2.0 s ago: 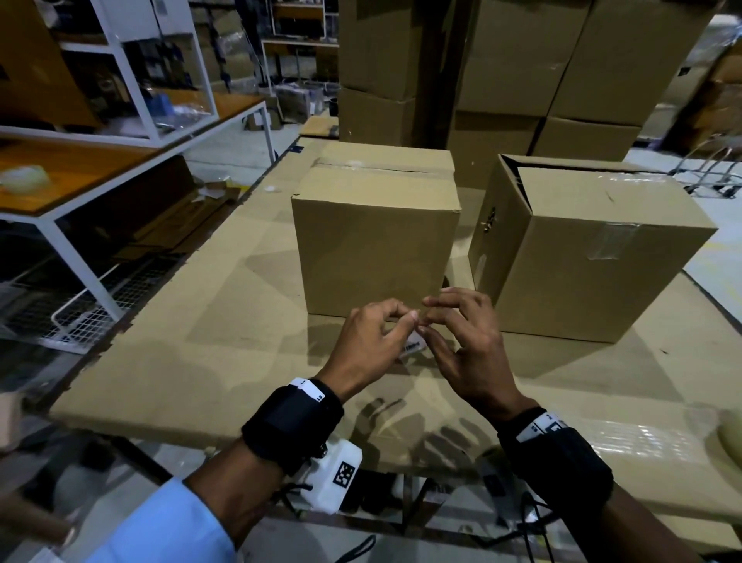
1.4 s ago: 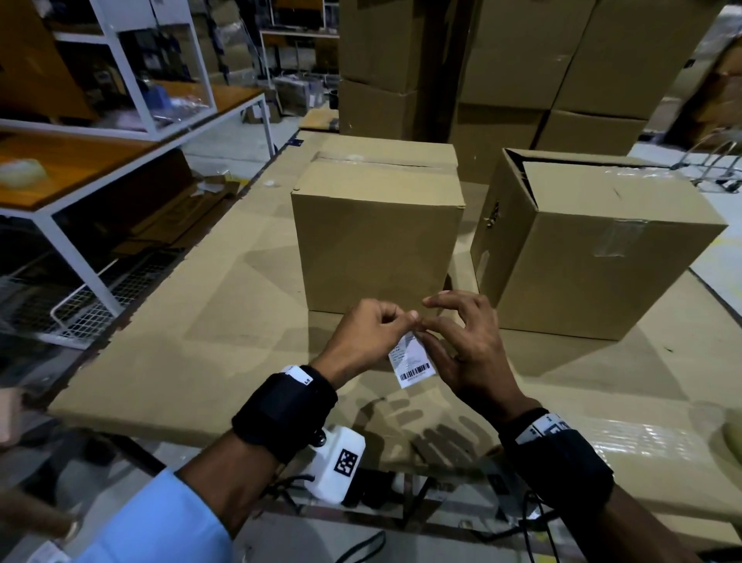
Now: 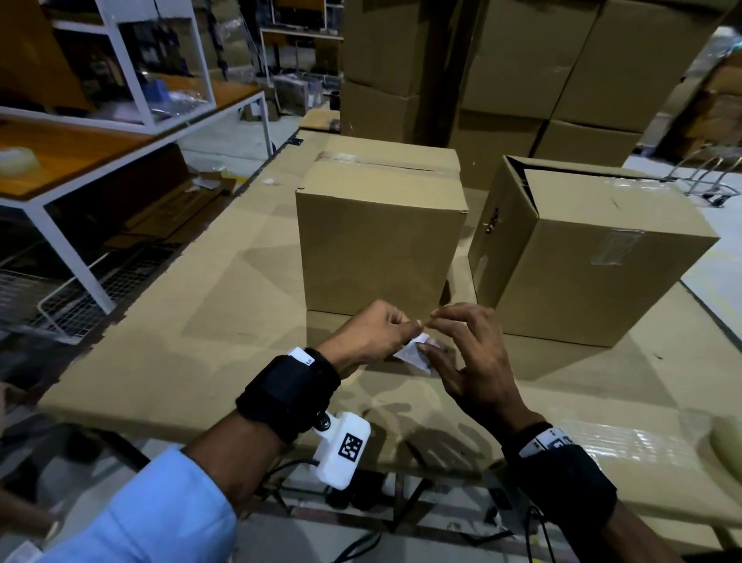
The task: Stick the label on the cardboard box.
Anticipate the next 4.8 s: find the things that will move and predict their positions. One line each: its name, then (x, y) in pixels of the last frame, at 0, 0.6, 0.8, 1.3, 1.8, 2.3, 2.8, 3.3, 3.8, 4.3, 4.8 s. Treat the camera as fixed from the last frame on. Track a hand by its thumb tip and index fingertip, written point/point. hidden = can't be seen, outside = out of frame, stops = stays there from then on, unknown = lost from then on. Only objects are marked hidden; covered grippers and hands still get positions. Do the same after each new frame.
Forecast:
white barcode label: (415, 353) (421, 364) (419, 366) (417, 355) (417, 368) (417, 361) stops
left hand: (423, 320)/(413, 338) (434, 317)/(414, 350) (423, 326)/(417, 344) (407, 320)/(408, 337) (427, 335)/(416, 350) (423, 329)/(414, 347) (423, 322)/(415, 339) (426, 321)/(415, 337) (439, 314)/(410, 343) (418, 330)/(408, 341) (422, 326)/(411, 340)
right hand: (427, 341)/(431, 327) (431, 340)/(433, 336) (428, 342)/(430, 337) (435, 343)/(433, 344) (429, 345)/(430, 344) (431, 344)/(433, 344) (433, 344)/(434, 342) (431, 345)/(439, 333) (432, 344)/(435, 343) (428, 342)/(428, 341) (433, 348)/(430, 347)

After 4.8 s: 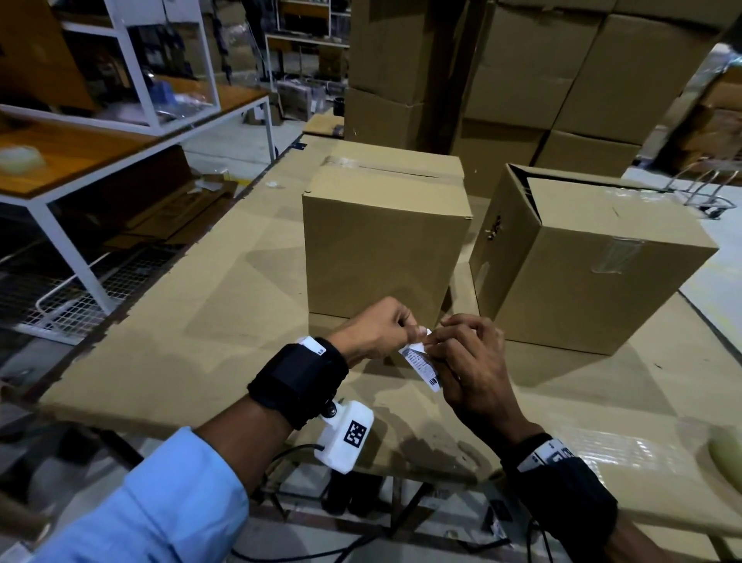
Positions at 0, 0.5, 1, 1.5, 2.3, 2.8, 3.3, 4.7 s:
white barcode label: (422, 363) (420, 364) (421, 366) (429, 370) (440, 387) (448, 392) (452, 389) (429, 255)
white label backing paper: hidden (415, 348) (415, 348) (417, 351) (423, 359) (425, 363) (426, 364) (381, 375)
left hand: (426, 330)/(414, 343) (425, 332)/(410, 342) (425, 332)/(410, 344) (428, 333)/(417, 342) (426, 334)/(412, 339) (420, 336)/(409, 344) (421, 342)/(408, 349) (388, 241)/(381, 230)
right hand: (436, 352)/(434, 351) (439, 354)/(433, 357) (437, 356)/(434, 361) (439, 363)/(437, 369) (442, 382)/(440, 387) (455, 395)/(453, 396) (457, 390)/(461, 394) (435, 248)/(441, 251)

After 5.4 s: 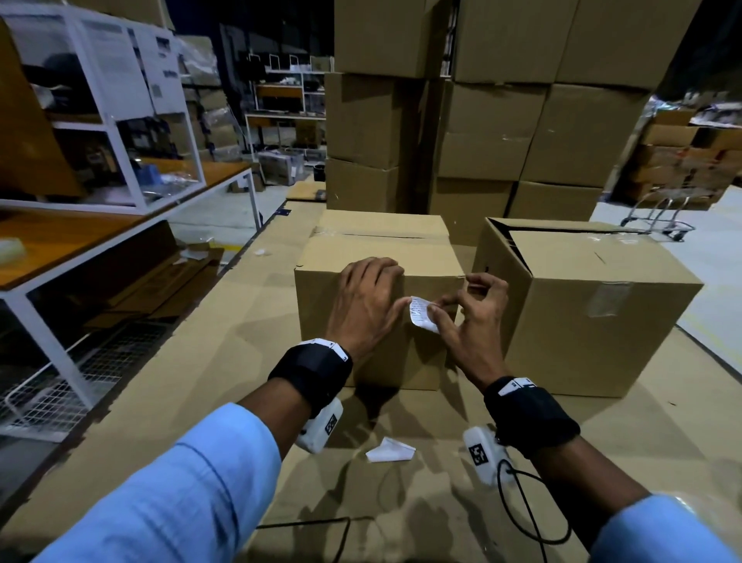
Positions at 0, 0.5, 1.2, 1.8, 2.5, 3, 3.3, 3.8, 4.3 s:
left hand: (407, 300)/(395, 273) (411, 303)/(395, 273) (417, 298)/(395, 272) (415, 299)/(396, 273) (417, 297)/(397, 272) (419, 296)/(401, 271) (430, 294)/(399, 270) (432, 325)/(401, 270) (418, 338)/(398, 269)
right hand: (430, 310)/(439, 307) (430, 307)/(438, 304) (430, 303)/(440, 300) (432, 303)/(442, 300) (421, 301)/(463, 269) (451, 284)/(461, 275) (436, 296)/(461, 275) (433, 323)/(451, 269) (431, 340)/(449, 269)

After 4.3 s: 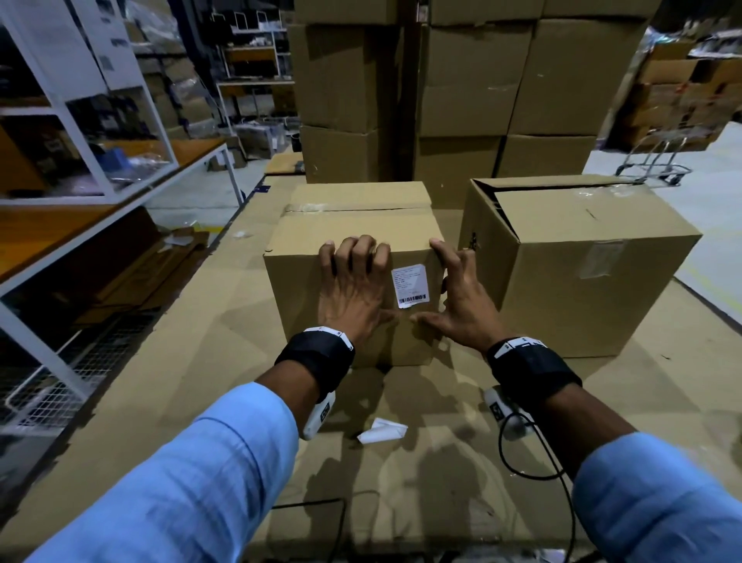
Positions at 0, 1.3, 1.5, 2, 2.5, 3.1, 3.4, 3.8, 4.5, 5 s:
left hand: (403, 315)/(376, 245) (405, 309)/(378, 247) (401, 312)/(379, 248) (396, 294)/(378, 252) (397, 270)/(376, 256) (420, 306)/(378, 246) (418, 305)/(379, 245) (404, 309)/(378, 245) (417, 306)/(379, 246) (406, 309)/(376, 242)
right hand: (416, 317)/(430, 241) (429, 308)/(433, 242) (423, 310)/(432, 243) (424, 277)/(432, 246) (429, 255)/(435, 251) (415, 304)/(431, 243) (411, 307)/(434, 242) (410, 307)/(433, 242) (427, 299)/(434, 246) (419, 266)/(434, 248)

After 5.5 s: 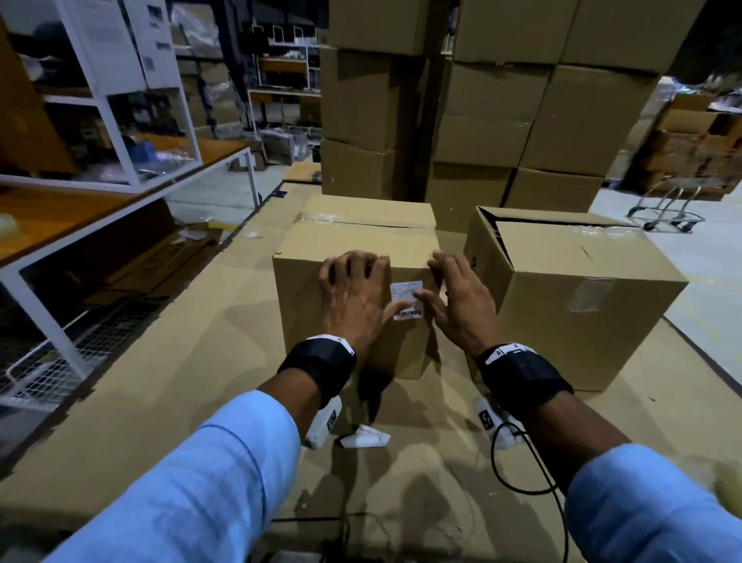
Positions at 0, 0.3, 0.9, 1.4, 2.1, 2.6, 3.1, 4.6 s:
left hand: (406, 304)/(382, 264) (397, 281)/(380, 264) (397, 291)/(377, 269) (409, 314)/(379, 257) (398, 325)/(378, 257) (410, 323)/(378, 259) (405, 322)/(380, 259) (447, 308)/(443, 261)
right hand: (418, 289)/(431, 261) (417, 281)/(433, 267) (417, 282)/(432, 263) (417, 310)/(435, 261) (413, 285)/(433, 267) (419, 311)/(431, 268) (418, 322)/(430, 263) (514, 278)/(508, 266)

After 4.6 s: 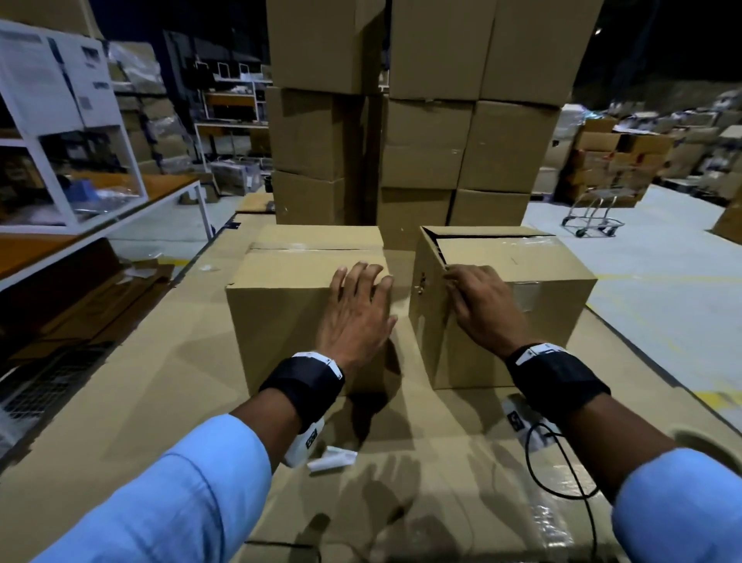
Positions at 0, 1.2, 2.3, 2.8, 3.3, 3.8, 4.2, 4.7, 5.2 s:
cardboard box with torn hole: (499, 305) (506, 300) (497, 300) (495, 301) (493, 303) (482, 306) (470, 311) (464, 308) (459, 308)
left hand: (398, 321)/(391, 278) (551, 319)/(513, 267) (524, 294)/(498, 264) (467, 291)/(471, 261) (475, 292)/(467, 263) (463, 294)/(456, 266) (445, 295)/(440, 267) (407, 302)/(386, 263) (407, 325)/(399, 274)
right hand: (454, 288)/(449, 278) (555, 281)/(534, 274) (529, 288)/(518, 256) (535, 287)/(518, 263) (536, 284)/(517, 267) (528, 288)/(511, 271) (515, 290)/(496, 272) (506, 290)/(491, 272) (493, 300)/(492, 268)

